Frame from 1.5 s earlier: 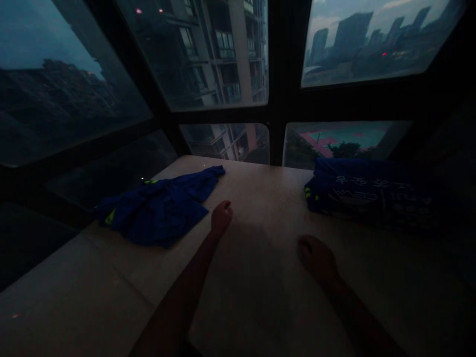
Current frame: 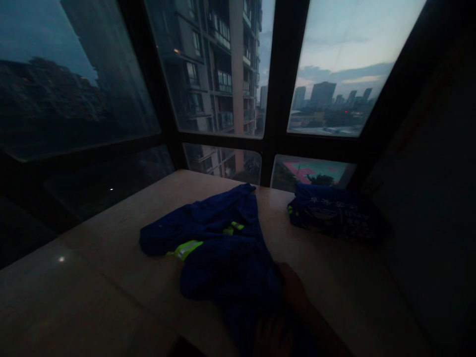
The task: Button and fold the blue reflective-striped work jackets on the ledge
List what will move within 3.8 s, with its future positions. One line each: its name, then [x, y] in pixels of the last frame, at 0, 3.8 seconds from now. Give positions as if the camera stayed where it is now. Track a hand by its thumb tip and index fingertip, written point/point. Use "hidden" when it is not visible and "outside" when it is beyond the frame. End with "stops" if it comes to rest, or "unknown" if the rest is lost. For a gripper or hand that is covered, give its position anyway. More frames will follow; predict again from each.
blue jacket with reflective stripes: [223, 256] [239, 266]
left hand: [291, 341]/[294, 333] [181, 232]/[178, 237]
right hand: [274, 276]/[269, 265] [290, 231]/[290, 225]

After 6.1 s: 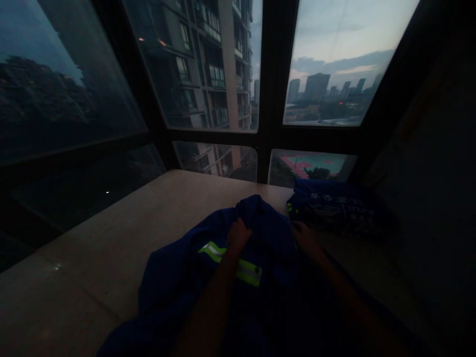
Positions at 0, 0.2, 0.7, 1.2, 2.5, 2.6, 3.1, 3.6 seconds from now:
blue jacket with reflective stripes: [238, 278] [237, 280] [244, 274] [245, 297] stops
left hand: [250, 228]/[241, 224] [247, 234]/[238, 226] [204, 219]/[207, 212] [181, 272]/[193, 262] [198, 273]/[201, 261] [200, 270]/[203, 259] [195, 243]/[196, 240] [195, 245]/[196, 241]
right hand: [288, 223]/[287, 224] [284, 211]/[284, 207] [302, 205]/[297, 202] [320, 267]/[316, 270] [307, 258]/[300, 252] [306, 255]/[301, 251] [304, 237]/[301, 235] [303, 241]/[299, 241]

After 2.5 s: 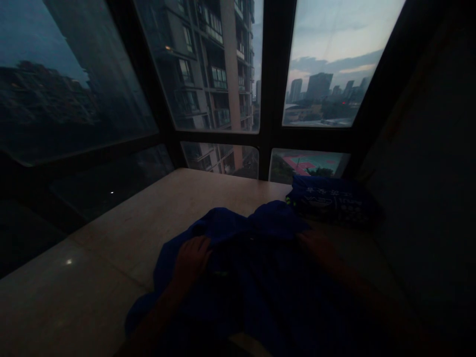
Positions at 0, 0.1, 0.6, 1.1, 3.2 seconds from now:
blue jacket with reflective stripes: [249, 273] [250, 272] [251, 271] [251, 272] [243, 235]
left hand: [209, 251]/[211, 242] [210, 248]/[212, 241] [206, 227]/[207, 225] [205, 229]/[206, 227] [233, 161]/[231, 158]
right hand: [302, 240]/[296, 236] [301, 237]/[297, 235] [298, 221]/[297, 221] [298, 226]/[296, 227] [251, 159]/[248, 147]

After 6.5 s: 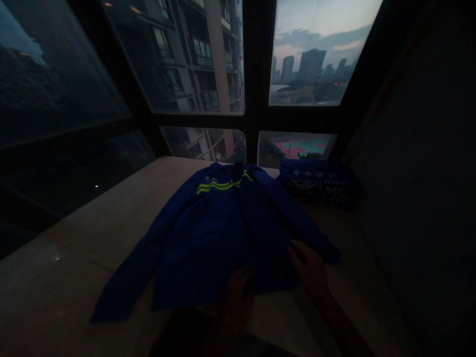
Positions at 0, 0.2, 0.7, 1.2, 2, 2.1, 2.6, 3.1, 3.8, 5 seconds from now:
left hand: [251, 284]/[255, 274] [235, 264]/[239, 257] [252, 261]/[256, 252] [239, 243]/[241, 238] [241, 241]/[240, 244] [241, 241]/[241, 244] [237, 242]/[239, 244] [239, 238]/[237, 243] [238, 239]/[237, 242] [237, 244]/[236, 243]
right hand: [286, 250]/[283, 245] [259, 274]/[250, 268] [248, 235]/[247, 230] [266, 231]/[259, 228] [251, 248]/[246, 237] [253, 249]/[247, 238] [240, 256]/[240, 240] [243, 252]/[239, 242] [242, 244]/[242, 246] [243, 240]/[240, 243]

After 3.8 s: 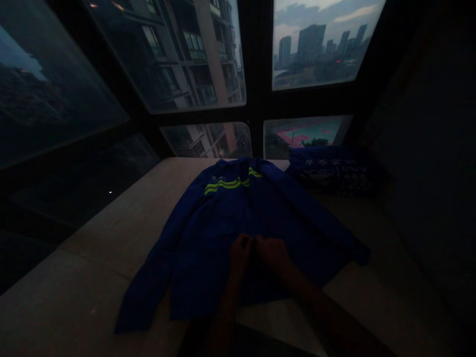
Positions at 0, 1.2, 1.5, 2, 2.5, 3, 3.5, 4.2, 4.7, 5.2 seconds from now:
left hand: [253, 238]/[252, 241] [253, 243]/[252, 242] [254, 242]/[254, 241] [253, 250]/[256, 240] [247, 221]/[247, 221] stops
right hand: [258, 243]/[258, 245] [258, 238]/[255, 241] [260, 238]/[258, 242] [270, 249]/[262, 241] [253, 222]/[249, 222] [259, 220]/[255, 218] [257, 222]/[253, 220] stops

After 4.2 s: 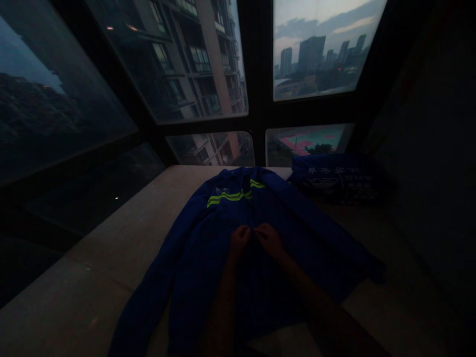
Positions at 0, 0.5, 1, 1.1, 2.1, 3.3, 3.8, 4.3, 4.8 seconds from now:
left hand: [250, 230]/[252, 230] [252, 229]/[252, 229] [252, 230]/[252, 230] [251, 230]/[252, 230] [248, 230]/[247, 231] [250, 231]/[250, 231] [251, 231]/[252, 228] [251, 233]/[252, 233] [252, 242]/[253, 248]

